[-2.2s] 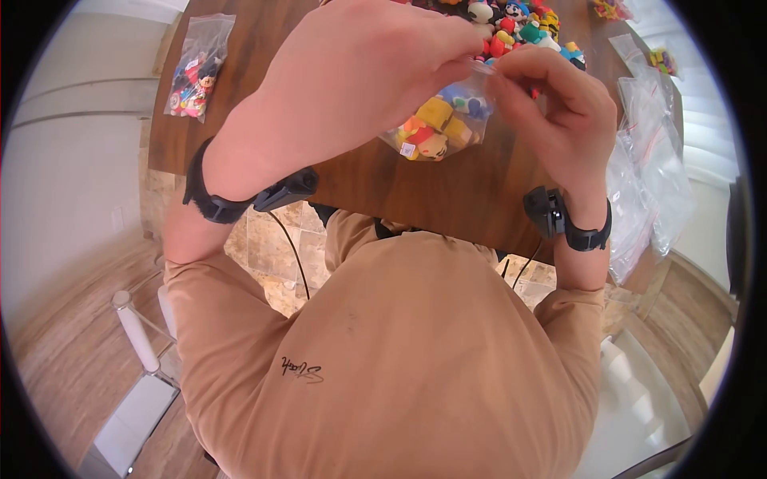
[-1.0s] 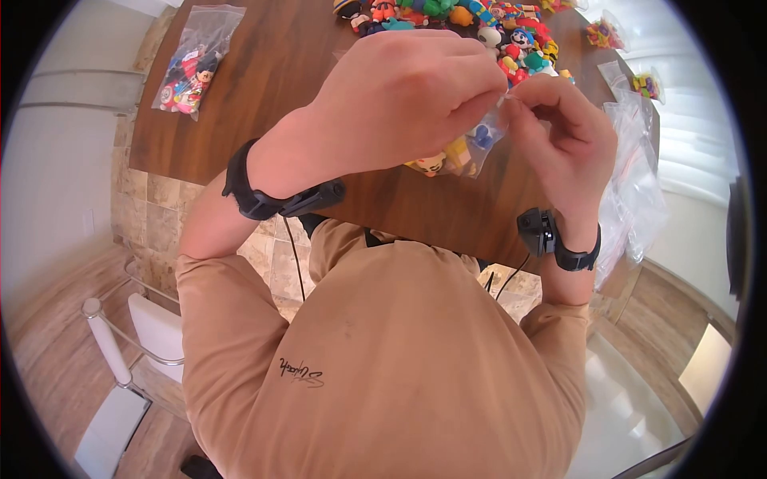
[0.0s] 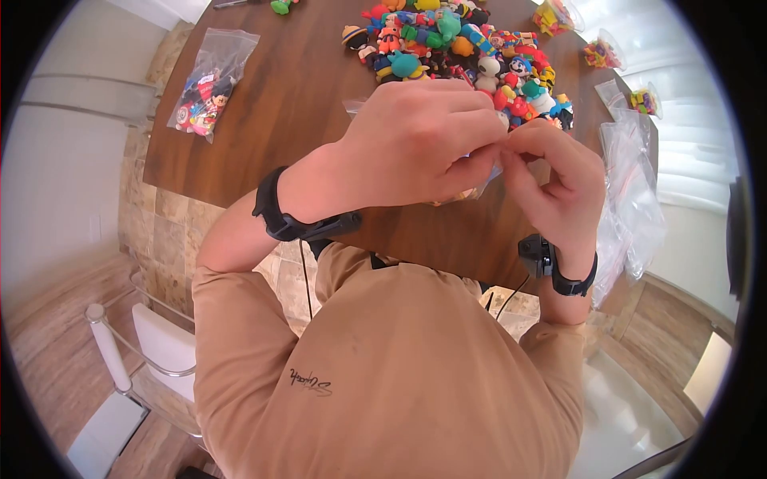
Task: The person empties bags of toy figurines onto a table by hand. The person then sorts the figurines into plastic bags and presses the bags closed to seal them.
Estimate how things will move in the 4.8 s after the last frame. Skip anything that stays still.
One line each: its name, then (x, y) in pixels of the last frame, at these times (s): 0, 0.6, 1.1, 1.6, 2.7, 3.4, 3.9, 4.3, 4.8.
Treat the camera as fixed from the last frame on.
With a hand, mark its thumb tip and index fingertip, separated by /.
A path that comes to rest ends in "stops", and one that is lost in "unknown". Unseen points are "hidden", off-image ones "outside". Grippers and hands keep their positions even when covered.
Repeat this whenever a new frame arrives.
zip bag filled with yellow and blue figurines: (470, 189) (448, 176) (439, 174) (467, 173) (494, 176) (492, 170) (488, 167) (488, 164) (375, 159)
left hand: (480, 144)/(489, 141) (426, 138)/(431, 134) (384, 125)/(388, 120) (370, 115)/(373, 109) (479, 164)/(480, 136) (497, 128)/(493, 133) (499, 122)/(491, 128) (496, 158)/(486, 118) (390, 183)/(385, 127)
right hand: (507, 154)/(510, 145) (500, 174)/(508, 170) (503, 190)/(509, 185) (521, 198)/(529, 196) (502, 169)/(504, 134) (489, 137)/(492, 121) (495, 131)/(492, 116) (512, 120)/(500, 117) (500, 102)/(494, 106)

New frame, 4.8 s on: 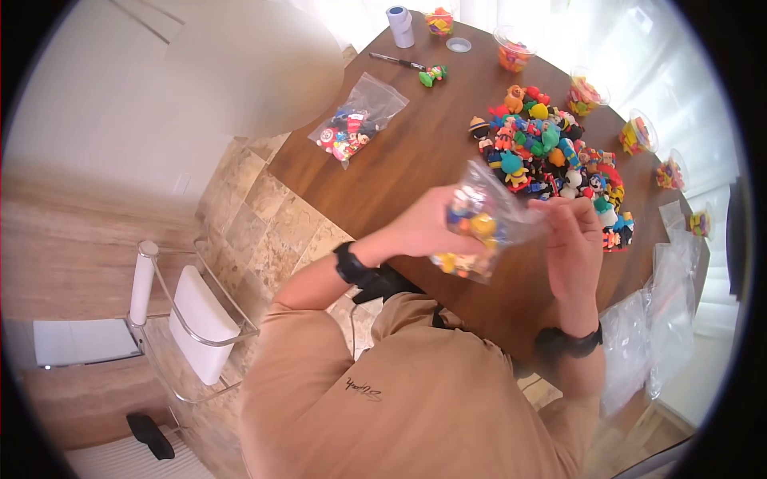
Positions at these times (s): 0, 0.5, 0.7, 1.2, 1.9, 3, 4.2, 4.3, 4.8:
zip bag filled with yellow and blue figurines: (478, 228) (388, 159) (399, 158) (396, 160) (385, 156) stops
clear zip bag: hidden hidden hidden (627, 328) (608, 320) (565, 220) (488, 217) (481, 217) (482, 221)
clear zip bag: hidden hidden hidden hidden hidden (568, 321) (640, 323) stops
blue and white figurine: (569, 227) (569, 227) (569, 227) (569, 227) (569, 227) (569, 227) (569, 227) (569, 227) (563, 247)
left hand: (479, 250)/(487, 209) (389, 132)/(372, 97) (411, 168)/(410, 131) (415, 179)/(420, 141) (578, 302)/(612, 269) (532, 155)/(533, 161) (502, 255)/(503, 247) stops
right hand: (568, 209)/(564, 212) (644, 299)/(653, 267) (633, 326)/(651, 298) (610, 348)/(625, 328) (617, 357)/(613, 333) (600, 281)/(600, 271) (644, 349)/(662, 332) (608, 324)/(621, 300) (571, 244)/(577, 226)

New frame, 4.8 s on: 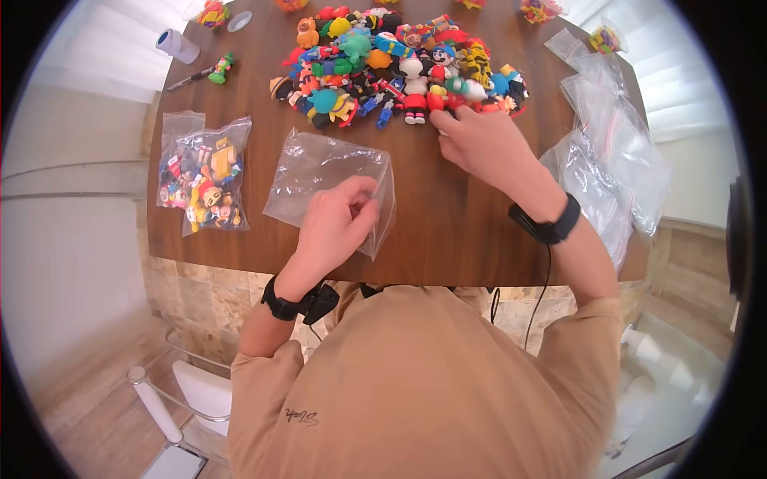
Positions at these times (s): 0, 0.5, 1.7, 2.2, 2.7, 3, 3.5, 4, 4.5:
clear zip bag: (327, 180) (349, 163) (328, 174) (328, 172) (323, 178) (326, 173) (328, 168) (333, 170) (323, 174)
blue and white figurine: (438, 150) (437, 185) (332, 176) (326, 177) (318, 178) hidden hidden hidden hidden
white cat figurine in teal dress: (469, 89) (469, 89) (436, 142) (403, 190) (385, 187) (375, 185) stops
orange figurine with red staff: (505, 104) (505, 104) (505, 104) (505, 104) (505, 104) (505, 104) (505, 104) (500, 119) (480, 142)
left hand: (369, 203)/(369, 192) (397, 175)/(396, 176) (373, 188)/(375, 181) (375, 177)/(377, 171) (382, 188)/(382, 176) (366, 173)/(367, 167) (360, 176)/(365, 166) (361, 170)/(363, 161) (361, 190)/(364, 186)
right hand: (447, 138)/(442, 116) (445, 186)/(436, 175) (440, 167)/(431, 142) (413, 177)/(411, 180) (482, 132)/(470, 115) (484, 143)/(474, 119) (395, 188)/(385, 176) (519, 128)/(504, 106) (500, 151)/(489, 130)

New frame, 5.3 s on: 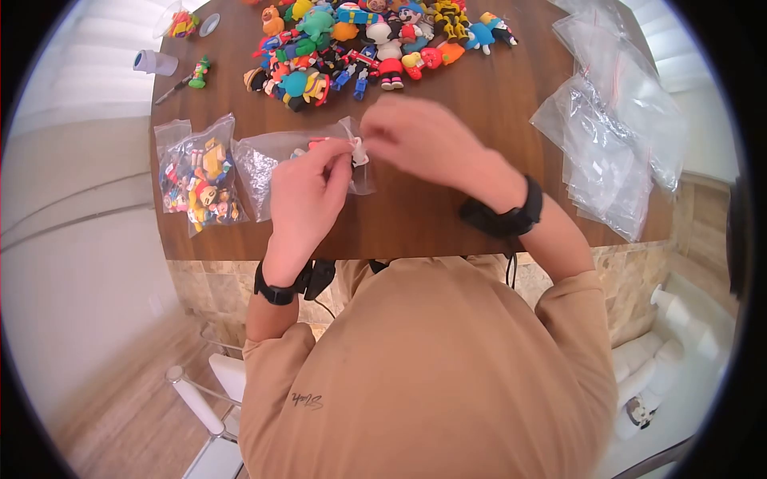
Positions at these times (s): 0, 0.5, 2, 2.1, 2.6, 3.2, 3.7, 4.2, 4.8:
clear zip bag: (300, 158) (300, 157) (291, 164) (290, 163) (295, 156) (293, 159) (287, 155) (274, 156) (305, 153)
blue and white figurine: (297, 154) hidden (248, 153) (247, 153) (254, 153) (252, 149) (253, 151) (250, 151) hidden
white cat figurine in teal dress: (357, 152) (349, 152) (337, 173) (338, 172) hidden hidden hidden hidden hidden
orange figurine with red staff: (321, 144) hidden (258, 148) (257, 149) (266, 148) (261, 149) (264, 148) hidden hidden
red and yellow figurine: (422, 62) (421, 78) (323, 196) (325, 196) hidden hidden hidden hidden hidden
white figurine in red outfit: (391, 66) (391, 66) (390, 115) (380, 157) (350, 165) (330, 160) hidden hidden hidden
left hand: (343, 156)/(345, 150) (327, 154)/(330, 148) (310, 154)/(311, 147) (314, 150)/(315, 144) (328, 147)/(331, 145) (307, 150)/(307, 146) (314, 151)/(318, 146) (322, 140)/(323, 134) (263, 150)/(261, 142)
right hand: (379, 131)/(373, 118) (437, 84)/(434, 69) (404, 124)/(391, 108) (394, 147)/(378, 138) (409, 94)/(391, 66) (452, 66)/(442, 48) (327, 154)/(326, 152) (340, 198)/(338, 187) (364, 166)/(357, 161)

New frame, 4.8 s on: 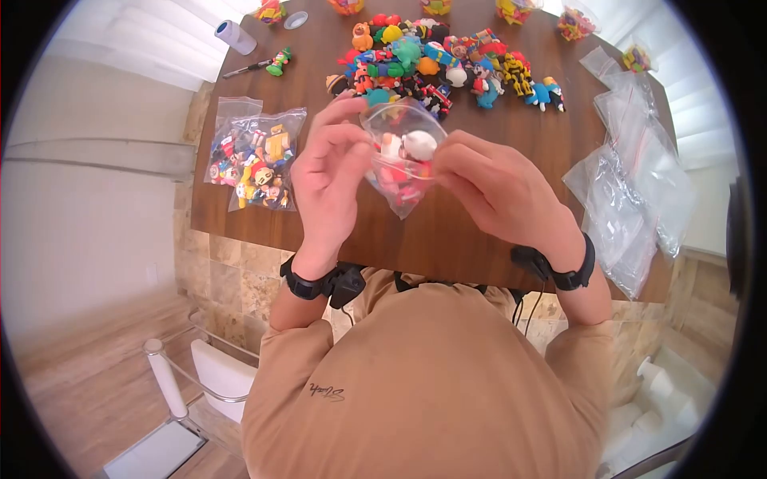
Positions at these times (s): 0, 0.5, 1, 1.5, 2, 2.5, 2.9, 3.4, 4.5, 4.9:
clear zip bag: (403, 156) (454, 182) (479, 197) (480, 200) (470, 188) (455, 197) (464, 200) (486, 202) (479, 192) (482, 198)
left hand: (364, 142)/(366, 135) (417, 184)/(420, 163) (414, 199)/(416, 196) (411, 185)/(429, 176) (406, 173)/(415, 170) (374, 182)/(383, 172) (476, 169)/(486, 149) (504, 199)/(506, 187) (494, 198)/(506, 193) (495, 201)/(508, 195)
right hand: (447, 179)/(444, 173) (511, 194)/(518, 188) (547, 227)/(544, 220) (544, 201)/(534, 178) (540, 180)/(542, 174) (529, 199)/(528, 192) (512, 200)/(513, 192) (530, 201)/(530, 189) (525, 206)/(524, 198) (524, 206)/(525, 198)

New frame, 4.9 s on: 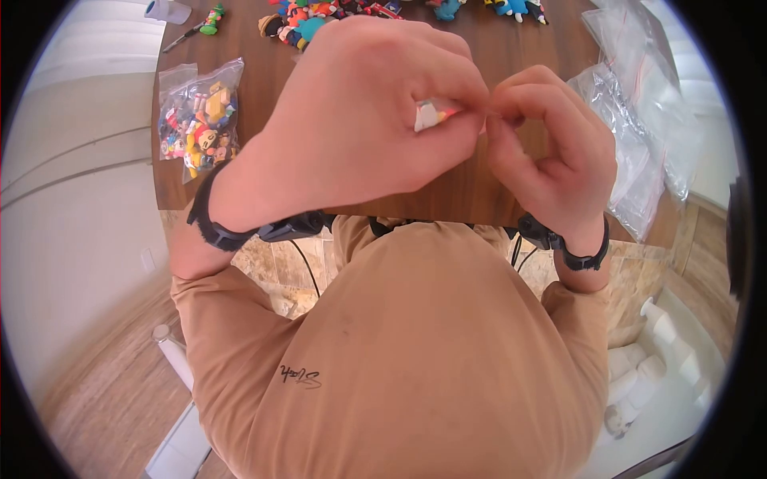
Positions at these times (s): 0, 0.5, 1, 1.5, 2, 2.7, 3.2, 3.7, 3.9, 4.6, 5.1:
clear zip bag: (433, 116) (426, 138) (462, 124) (474, 112) (506, 72) (513, 90) (497, 89) (495, 91) (494, 92) (477, 90) (434, 78)
left hand: (451, 118)/(469, 107) (428, 134)/(446, 124) (372, 90)/(374, 78) (396, 77)/(409, 69) (452, 38)/(459, 29) (497, 47)/(497, 38) (484, 54)/(486, 44) (455, 61)/(463, 49) (450, 62)/(455, 49) (425, 61)/(429, 52) (424, 75)/(406, 19)
right hand: (497, 124)/(496, 111) (487, 136)/(495, 131) (542, 144)/(552, 128) (584, 134)/(587, 122) (599, 97)/(597, 80) (529, 60)/(541, 48) (520, 59)/(530, 48) (545, 81)/(560, 74) (558, 88)/(572, 80) (569, 99)/(580, 79) (432, 101)/(422, 63)

